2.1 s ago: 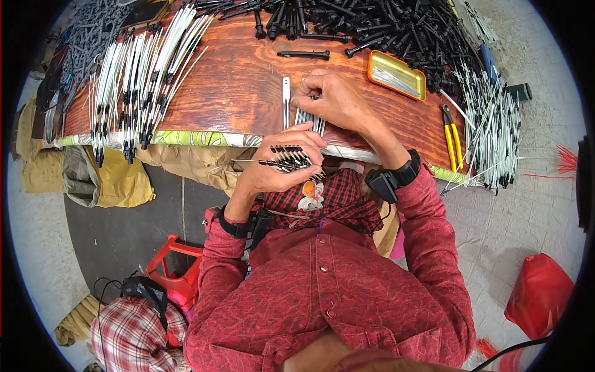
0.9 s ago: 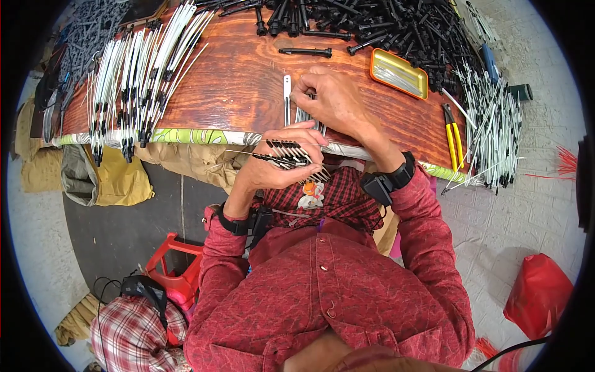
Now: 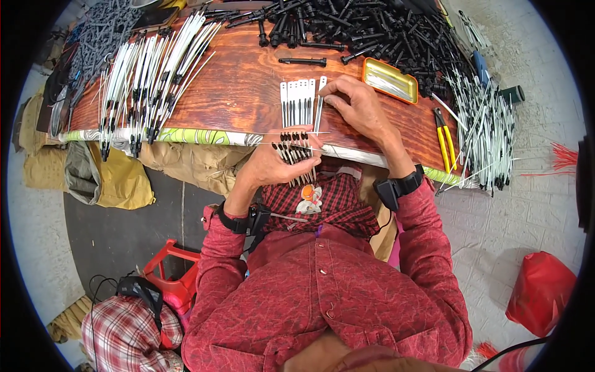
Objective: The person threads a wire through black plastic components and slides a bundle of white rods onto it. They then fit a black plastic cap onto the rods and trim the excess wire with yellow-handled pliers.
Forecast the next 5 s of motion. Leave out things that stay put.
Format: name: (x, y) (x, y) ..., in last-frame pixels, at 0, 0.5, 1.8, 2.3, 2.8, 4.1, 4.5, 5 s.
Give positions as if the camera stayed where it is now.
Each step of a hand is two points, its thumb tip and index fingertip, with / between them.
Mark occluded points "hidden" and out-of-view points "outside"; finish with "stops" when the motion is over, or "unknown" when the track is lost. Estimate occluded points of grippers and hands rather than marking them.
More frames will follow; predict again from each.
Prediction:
bundle of white rods threaded on wire: (300, 126) (300, 120) (302, 126) (315, 145) (325, 225) (351, 218) (360, 216) (363, 218)
yellow-orange tin of wires: (390, 81) (390, 81) (390, 81) (390, 81) (390, 81) (390, 81) (389, 81) (405, 104)
left hand: (314, 159)/(313, 156) (318, 160)/(317, 154) (320, 164)/(322, 155) (332, 187)/(333, 183) (343, 217)/(342, 214) (334, 63)/(333, 64) (385, 79)/(391, 57) (388, 114)/(398, 83)
right hand: (329, 99)/(327, 93) (322, 94)/(315, 89) (302, 97)/(285, 89) (365, 173)/(361, 144) (335, 262)/(318, 221) (357, 194)/(340, 197) (365, 193)/(349, 194) (367, 194)/(353, 194)

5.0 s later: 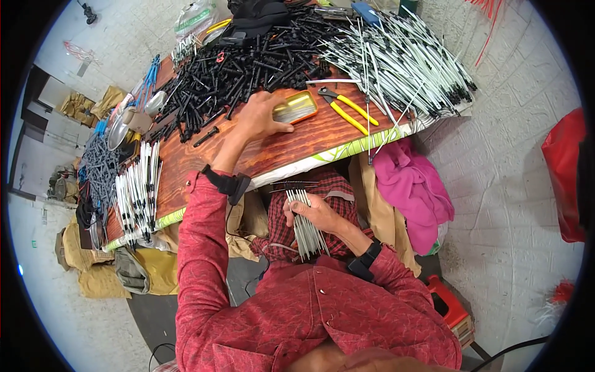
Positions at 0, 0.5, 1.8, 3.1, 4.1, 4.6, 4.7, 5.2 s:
bundle of white rods threaded on wire: (306, 225) (309, 220) (276, 239) (278, 236) stops
black plastic cap: hidden (298, 79) (251, 219) (247, 204) (251, 200) (236, 204) (237, 201) (242, 201)
left hand: (287, 128)/(281, 98) (299, 85)/(296, 76) (241, 220)/(248, 208) (243, 209)/(245, 190) (244, 203)/(248, 184) (234, 213)/(237, 189) (234, 212)/(237, 188) (242, 206)/(244, 188)
right hand: (292, 204)/(287, 210) (297, 200)/(291, 207) (266, 224)/(263, 229) (265, 218)/(266, 226) (267, 213)/(264, 217) stops

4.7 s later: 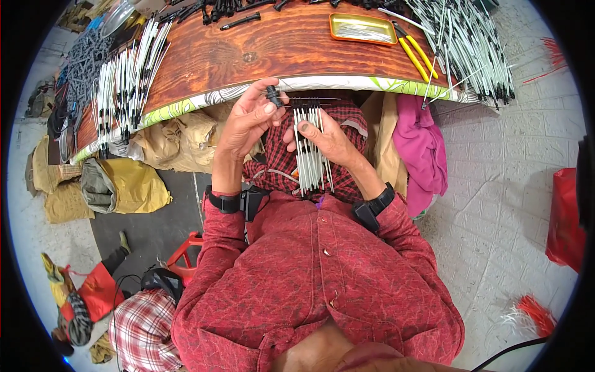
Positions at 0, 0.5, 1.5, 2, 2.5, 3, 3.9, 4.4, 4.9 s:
black plastic cap: (274, 97) (278, 99) (265, 103) (264, 103) (270, 99) (281, 96) (283, 97) stops
left hand: (269, 108)/(277, 82) (278, 104)/(282, 85) (280, 99)/(281, 103) (277, 97)/(280, 101) (258, 94)/(278, 81) (267, 95)/(284, 83) (270, 98)/(281, 86) (275, 100)/(283, 87) (273, 101)/(279, 90)

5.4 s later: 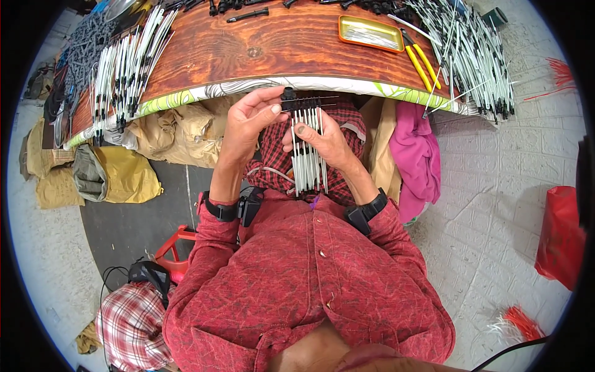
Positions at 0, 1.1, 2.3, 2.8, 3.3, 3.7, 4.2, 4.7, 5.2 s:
bundle of white rods threaded on wire: (308, 149) (306, 152) (298, 154) (297, 154) (293, 154) (293, 154) (290, 155) (295, 158) (294, 159)
black plastic cap: (288, 99) (284, 100) (282, 102) (278, 101) (278, 105) (279, 104) (277, 105) (285, 112) (281, 117)
left hand: (278, 106)/(280, 90) (288, 114)/(283, 90) (282, 116)/(283, 92) (280, 113)/(280, 92) (275, 115)/(280, 95) (276, 115)/(280, 94) (275, 116)/(279, 95) (282, 124)/(291, 101) (276, 129)/(290, 107)
right hand: (300, 125)/(293, 119) (292, 129)/(290, 121) (285, 134)/(288, 123) (287, 139)/(295, 130) (292, 129)/(301, 129) (289, 129)/(302, 130) (288, 130)/(300, 132) (294, 137)/(305, 138) (293, 135)/(302, 139)

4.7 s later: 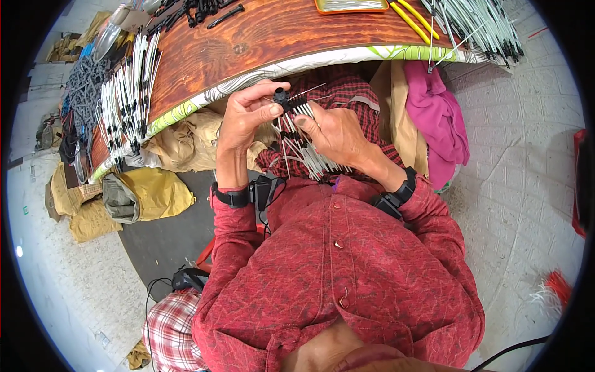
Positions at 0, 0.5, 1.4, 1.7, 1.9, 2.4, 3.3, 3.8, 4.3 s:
black plastic cap: (281, 98) (277, 103) (286, 94) (286, 94) (289, 87) (284, 83) (278, 79) (281, 81) (286, 81)
left hand: (280, 110)/(285, 85) (274, 117)/(284, 92) (280, 104)/(285, 76) (280, 104)/(282, 76) (285, 99)/(283, 75) (287, 94)/(288, 78) (283, 88)/(285, 74) (283, 89)/(286, 75) (290, 93)/(292, 75)
right hand: (297, 120)/(311, 119) (295, 118)/(307, 121) (302, 116)/(310, 118) (301, 115)/(310, 117) (301, 111)/(312, 114) (299, 116)/(313, 115) (296, 103)/(311, 109) (294, 109)/(310, 112) (297, 109)/(314, 111)

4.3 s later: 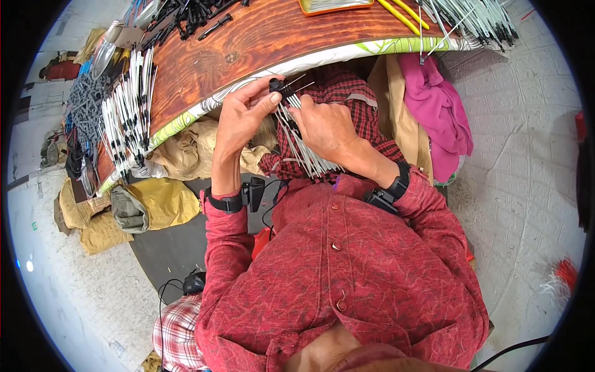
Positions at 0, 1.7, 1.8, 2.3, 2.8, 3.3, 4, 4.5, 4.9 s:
bundle of white rods threaded on wire: (300, 136) (300, 134) (300, 137) (299, 145) (295, 143) (294, 140) (295, 142) (280, 118) (273, 98)
black plastic cap: (277, 86) (275, 85) (273, 90) (266, 98) (261, 98) (259, 95) (263, 98) (248, 73) (229, 34)
left hand: (281, 97)/(283, 80) (283, 97)/(286, 80) (285, 100)/(284, 83) (277, 107)/(279, 86) (269, 112)/(269, 86) (267, 104)/(261, 82) (271, 107)/(265, 89) (250, 90)/(255, 59) (226, 45)/(240, 20)
right hand: (291, 113)/(308, 113) (292, 110)/(306, 110) (292, 114)/(305, 113) (287, 117)/(296, 128) (281, 119)/(291, 124) (280, 111)/(286, 114) (283, 114)/(295, 119) (270, 97)/(280, 96) (252, 65)/(260, 55)

